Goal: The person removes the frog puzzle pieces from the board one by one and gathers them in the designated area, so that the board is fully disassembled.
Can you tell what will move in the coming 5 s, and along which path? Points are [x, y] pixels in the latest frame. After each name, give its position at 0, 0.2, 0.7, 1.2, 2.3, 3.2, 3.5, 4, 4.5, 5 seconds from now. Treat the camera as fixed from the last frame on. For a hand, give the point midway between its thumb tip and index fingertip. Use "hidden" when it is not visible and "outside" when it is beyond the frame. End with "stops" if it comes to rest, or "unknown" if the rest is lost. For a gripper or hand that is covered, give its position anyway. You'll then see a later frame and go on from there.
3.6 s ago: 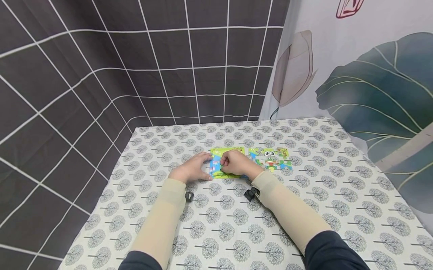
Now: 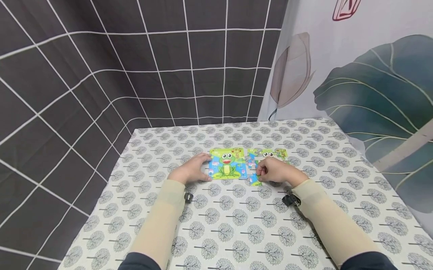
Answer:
right hand: [263, 180] [262, 180] [263, 180] [262, 178] [239, 170] [231, 173] stops

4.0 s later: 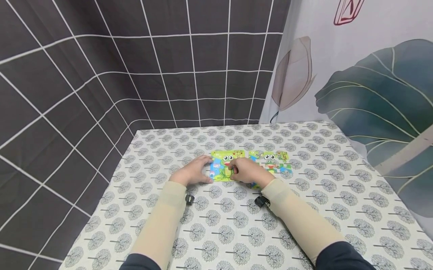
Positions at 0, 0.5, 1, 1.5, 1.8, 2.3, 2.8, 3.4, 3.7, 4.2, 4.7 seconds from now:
green frog belly puzzle piece: [227, 175] [228, 174] [228, 174] [228, 174] [228, 174] [228, 174] [228, 174] [229, 172] [230, 172] [234, 170] [247, 170]
right hand: [232, 175] [233, 176] [234, 176] [234, 176] [234, 176] [236, 175] [236, 172] [237, 172] [237, 171] [243, 170] [254, 170]

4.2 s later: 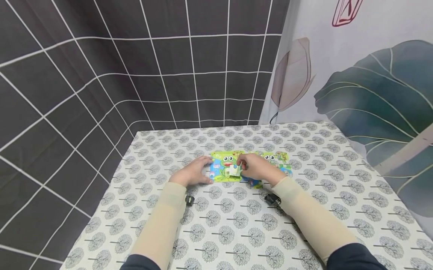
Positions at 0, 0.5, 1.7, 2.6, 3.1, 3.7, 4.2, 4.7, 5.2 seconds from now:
green frog belly puzzle piece: [234, 171] [246, 171] [269, 178] [273, 181] [273, 182] stops
right hand: [243, 170] [254, 171] [279, 179] [282, 182] [282, 182] [281, 178] [266, 169] [256, 170] [246, 170]

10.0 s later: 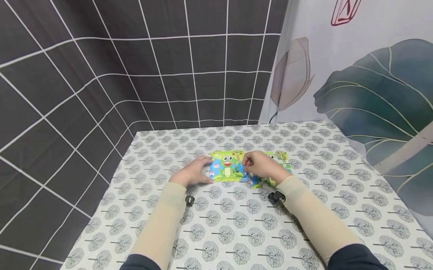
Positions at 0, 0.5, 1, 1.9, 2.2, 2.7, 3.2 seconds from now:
blue and green corner puzzle piece with frog leg: [239, 173] [246, 172] [257, 173] [280, 177] [288, 181] stops
right hand: [247, 169] [254, 170] [265, 170] [289, 176] [296, 178] stops

